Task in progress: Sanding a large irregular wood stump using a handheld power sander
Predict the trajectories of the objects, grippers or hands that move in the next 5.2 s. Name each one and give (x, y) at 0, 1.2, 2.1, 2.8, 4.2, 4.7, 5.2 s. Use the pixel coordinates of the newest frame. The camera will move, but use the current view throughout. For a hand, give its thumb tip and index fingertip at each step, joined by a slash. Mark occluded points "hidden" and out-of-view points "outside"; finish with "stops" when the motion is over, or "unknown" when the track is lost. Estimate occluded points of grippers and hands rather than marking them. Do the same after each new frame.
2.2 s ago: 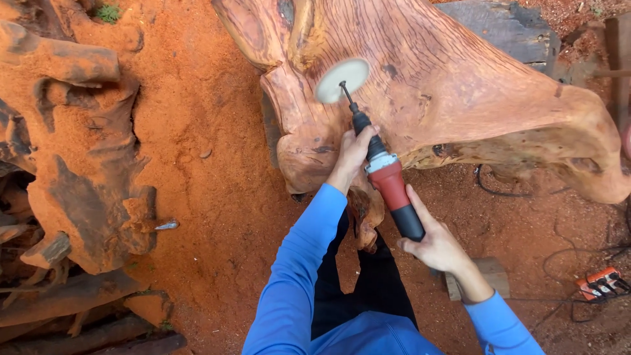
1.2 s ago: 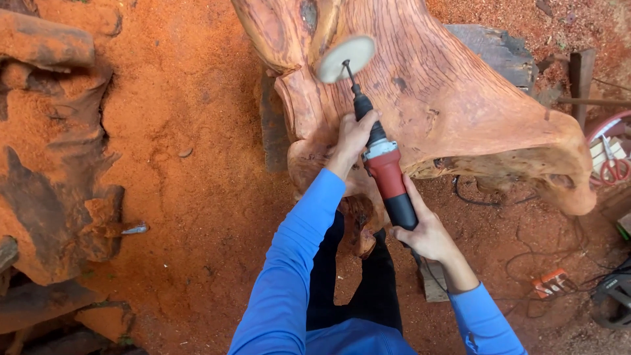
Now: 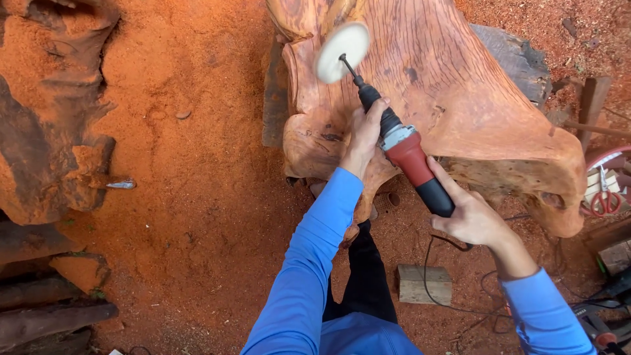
red and black power sander with round disc: (397, 138) (419, 139) (442, 156) (450, 169) (415, 118) (418, 94) (415, 90)
left hand: (392, 97)/(390, 106) (409, 104)/(405, 102) (429, 123)/(427, 120) (437, 136)/(435, 134) (414, 89)/(408, 91) (412, 61)/(410, 63) (413, 58)/(409, 59)
right hand: (431, 226)/(429, 160) (470, 218)/(453, 153) (500, 233)/(476, 167) (498, 254)/(483, 187) (439, 200)/(453, 140) (434, 184)/(448, 124) (440, 182)/(451, 123)

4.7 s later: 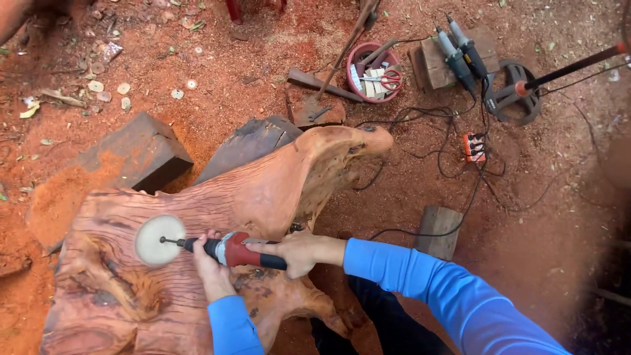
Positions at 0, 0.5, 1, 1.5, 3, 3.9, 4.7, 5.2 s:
red and black power sander with round disc: (224, 249) (221, 250) (232, 248) (239, 251) (260, 234) (267, 237) (284, 247) (272, 245)
left hand: (205, 233)/(208, 230) (205, 229)/(206, 228) (215, 232)/(216, 232) (220, 233)/(221, 233) (240, 213)/(250, 218) (248, 212)/(256, 217) (263, 228)/(268, 225) (254, 227)/(259, 230)
right hand: (291, 276)/(246, 250) (288, 275)/(245, 249) (298, 272)/(251, 245) (298, 282)/(255, 250) (316, 273)/(280, 235) (320, 279)/(285, 239) (345, 287)/(302, 247) (332, 285)/(290, 247)

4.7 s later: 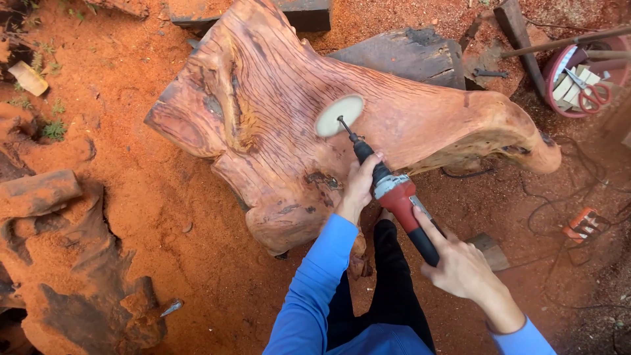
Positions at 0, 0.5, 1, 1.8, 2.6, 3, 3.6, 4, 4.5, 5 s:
red and black power sander with round disc: (390, 186) (380, 176) (357, 167) (344, 139) (341, 126) (347, 151) (309, 178) (295, 192) (298, 211) (301, 210)
left hand: (381, 153)/(382, 152) (373, 145)/(372, 149) (355, 134)/(354, 143) (331, 108)/(333, 116) (322, 97)/(326, 103) (328, 121)/(330, 127) (306, 145)/(305, 152) (296, 159)/(295, 165) (298, 177)/(297, 184) (299, 178)/(298, 183)
right hand: (426, 267)/(413, 204) (413, 254)/(401, 193) (386, 243)/(379, 186) (393, 204)/(371, 154) (401, 184)/(371, 137) (401, 209)/(372, 162) (332, 251)/(331, 195) (308, 270)/(316, 214) (311, 285)/(318, 228) (318, 283)/(322, 228)

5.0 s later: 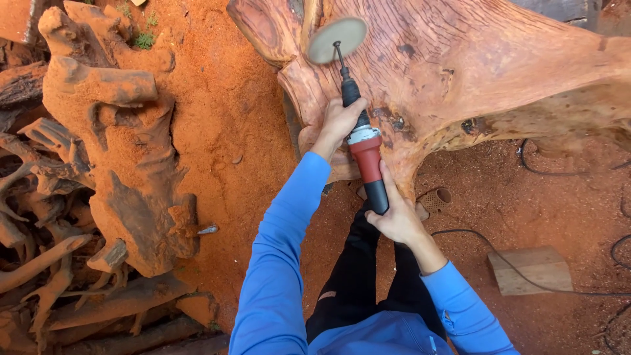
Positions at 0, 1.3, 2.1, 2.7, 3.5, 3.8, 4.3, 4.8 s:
red and black power sander with round disc: (363, 137) (312, 139) (303, 149) (290, 145) (319, 129) (346, 86) (364, 66) (365, 85)
left hand: (370, 103)/(365, 112) (316, 103)/(315, 106) (302, 116)/(306, 102) (290, 112)/(294, 99) (317, 90)/(323, 91) (335, 51)/(339, 55) (343, 39)/(345, 45) (340, 56)/(347, 59)
right hand: (363, 214)/(383, 159) (317, 215)/(329, 162) (312, 219)/(318, 172) (297, 215)/(305, 168) (327, 213)/(334, 152) (387, 170)/(367, 96) (440, 138)/(396, 67) (439, 156)/(395, 85)

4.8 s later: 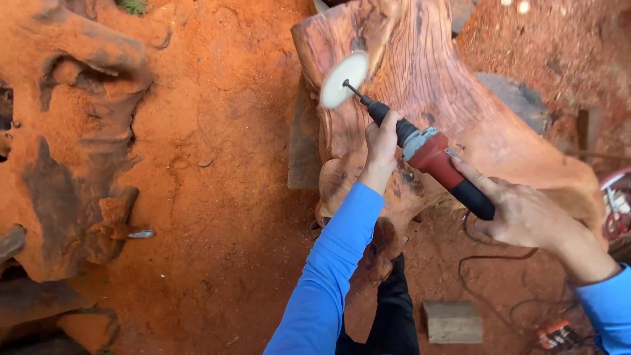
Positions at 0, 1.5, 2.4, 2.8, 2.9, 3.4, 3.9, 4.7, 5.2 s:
red and black power sander with round disc: (420, 144) (453, 102) (440, 129) (426, 156) (425, 159) (403, 175) (375, 176) (426, 144) (434, 151)
left hand: (400, 112)/(401, 115) (432, 72)/(430, 84) (419, 102)/(419, 110) (411, 120)/(408, 132) (416, 125)/(412, 133) (407, 143)/(393, 141) (382, 148)/(375, 149) (429, 118)/(421, 125) (430, 124)/(423, 130)
right hand: (478, 223)/(454, 154) (527, 168)/(492, 106) (507, 198)/(478, 137) (476, 229)/(458, 167) (466, 237)/(455, 175) (410, 256)/(422, 201) (383, 254)/(393, 200) (435, 219)/(445, 168) (460, 222)/(459, 169)

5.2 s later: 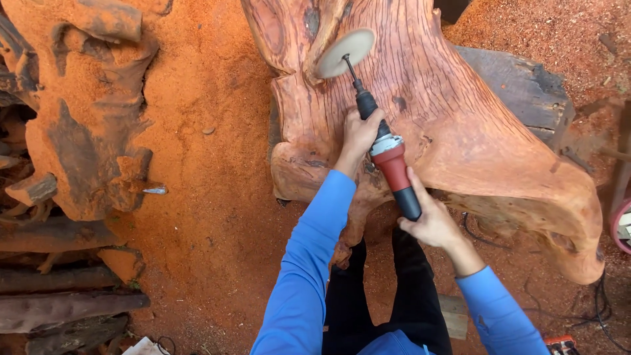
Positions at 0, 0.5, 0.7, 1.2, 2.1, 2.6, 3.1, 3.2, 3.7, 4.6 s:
red and black power sander with round disc: (385, 146) (390, 150) (386, 142) (384, 132) (307, 179) (284, 172) (281, 171) (281, 168) (296, 171) (299, 189)
left hand: (385, 115)/(381, 121) (390, 116)/(386, 122) (389, 110)/(385, 115) (391, 99)/(386, 106) (321, 150)/(316, 150) (301, 144)/(299, 144) (299, 143)/(296, 143) (298, 141)/(296, 142) (308, 142)/(306, 144) (302, 152)/(305, 149)
right hand: (399, 225)/(409, 168) (413, 227)/(416, 169) (397, 222)/(408, 166) (389, 215)/(405, 158) (294, 250)/(321, 206) (265, 242)/(295, 201) (255, 237)/(289, 199) (256, 237)/(289, 197) (287, 248)/(312, 199) (312, 266)/(318, 208)

